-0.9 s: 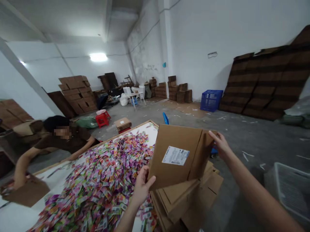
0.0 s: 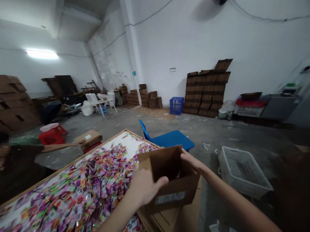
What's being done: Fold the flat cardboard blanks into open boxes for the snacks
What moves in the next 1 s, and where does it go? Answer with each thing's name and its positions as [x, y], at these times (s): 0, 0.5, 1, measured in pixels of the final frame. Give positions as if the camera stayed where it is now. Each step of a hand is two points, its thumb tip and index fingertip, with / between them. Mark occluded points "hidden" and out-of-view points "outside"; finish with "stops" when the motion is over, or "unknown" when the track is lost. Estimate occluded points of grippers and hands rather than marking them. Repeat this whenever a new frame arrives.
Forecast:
brown cardboard box with white label: [168, 179] [165, 172] [169, 179]
left hand: [165, 172]/[153, 177] [157, 164]/[158, 169] unknown
right hand: [174, 156]/[173, 144] [162, 196]/[162, 172] [162, 204]/[169, 190]

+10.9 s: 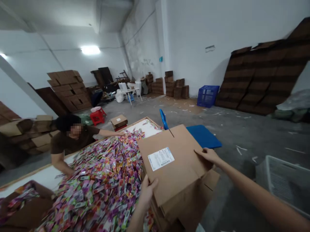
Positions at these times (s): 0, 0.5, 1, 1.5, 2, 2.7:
brown cardboard box with white label: [173, 162] [171, 161] [175, 157] [168, 169] [170, 164] [170, 165]
left hand: [159, 177]/[154, 171] [146, 153]/[145, 155] [145, 147]/[147, 145] [160, 160]/[150, 168] [158, 149]/[159, 152] [181, 161]/[173, 149]
right hand: [194, 149]/[200, 155] [195, 132]/[198, 132] [197, 131]/[208, 125] [183, 159]/[187, 142] [163, 170]/[166, 153] unknown

